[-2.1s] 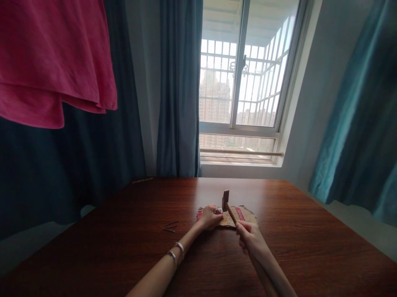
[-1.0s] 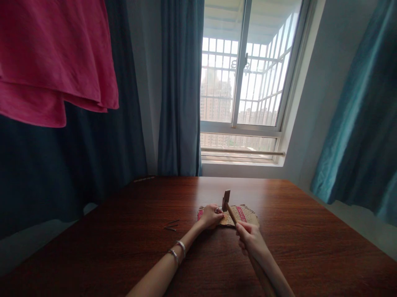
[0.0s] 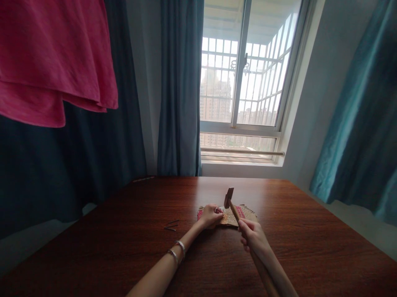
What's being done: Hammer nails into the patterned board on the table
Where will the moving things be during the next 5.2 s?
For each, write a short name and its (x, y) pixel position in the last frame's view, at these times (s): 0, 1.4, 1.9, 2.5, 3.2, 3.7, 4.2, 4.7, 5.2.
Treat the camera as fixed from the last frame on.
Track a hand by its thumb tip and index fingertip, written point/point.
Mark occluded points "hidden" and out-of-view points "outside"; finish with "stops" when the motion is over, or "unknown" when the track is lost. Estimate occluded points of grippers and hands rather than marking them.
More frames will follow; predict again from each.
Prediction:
right hand: (238, 219)/(240, 229) (236, 216)/(239, 226) (236, 217)/(239, 227) (236, 216)/(239, 227) (241, 215)/(241, 222) (233, 213)/(236, 223) (229, 211)/(232, 220) (231, 214)/(236, 224) (234, 216)/(238, 226)

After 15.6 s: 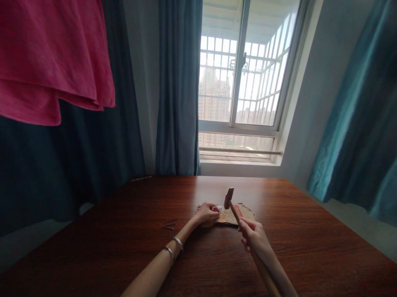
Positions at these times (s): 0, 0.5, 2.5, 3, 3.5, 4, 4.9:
wooden-handled hammer: (238, 219) (234, 218) (230, 215) (228, 216) (231, 216) (245, 214) (269, 222)
left hand: (219, 214)/(219, 214) (219, 214)/(219, 214) (218, 213)/(216, 214) (219, 214)/(216, 215) (219, 214)/(217, 215) (218, 215)/(219, 211) (210, 226)/(212, 205)
right hand: (239, 220)/(237, 223) (234, 217)/(233, 224) (230, 214)/(228, 221) (229, 215)/(228, 222) (230, 213)/(228, 220) (243, 216)/(243, 209) (271, 228)/(269, 222)

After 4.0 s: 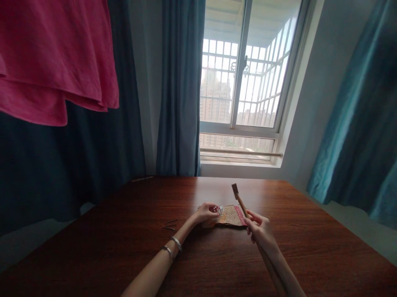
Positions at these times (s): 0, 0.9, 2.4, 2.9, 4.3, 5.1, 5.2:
wooden-handled hammer: (246, 214) (270, 223) (271, 229) stops
metal nail: hidden hidden hidden hidden (179, 209) (219, 216) (221, 216)
left hand: (219, 215)/(219, 211) (211, 227)/(213, 206) (212, 227)/(213, 205) (212, 218)/(211, 200) (181, 211)/(180, 214) (223, 218)/(221, 221) (223, 217)/(222, 220)
right hand: (244, 217)/(244, 210) (271, 229)/(269, 223) (241, 207)/(238, 206) (240, 213)/(236, 212) (238, 210)/(234, 208) (221, 217)/(220, 217) (222, 216)/(221, 218)

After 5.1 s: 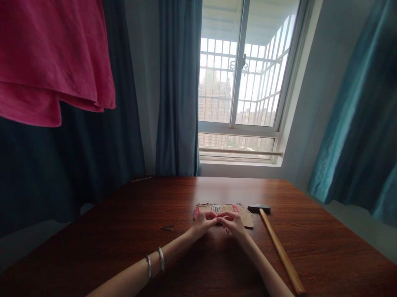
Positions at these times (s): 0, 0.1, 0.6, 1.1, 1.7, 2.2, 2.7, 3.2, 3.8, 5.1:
metal nail: (217, 217) (218, 216) (225, 205) (222, 210) stops
left hand: (220, 219)/(219, 221) (220, 218)/(219, 221) (216, 219)/(217, 205) (217, 220)/(219, 208) stops
right hand: (219, 218)/(218, 218) (219, 217)/(219, 218) (227, 203)/(226, 203) (224, 207)/(221, 208) stops

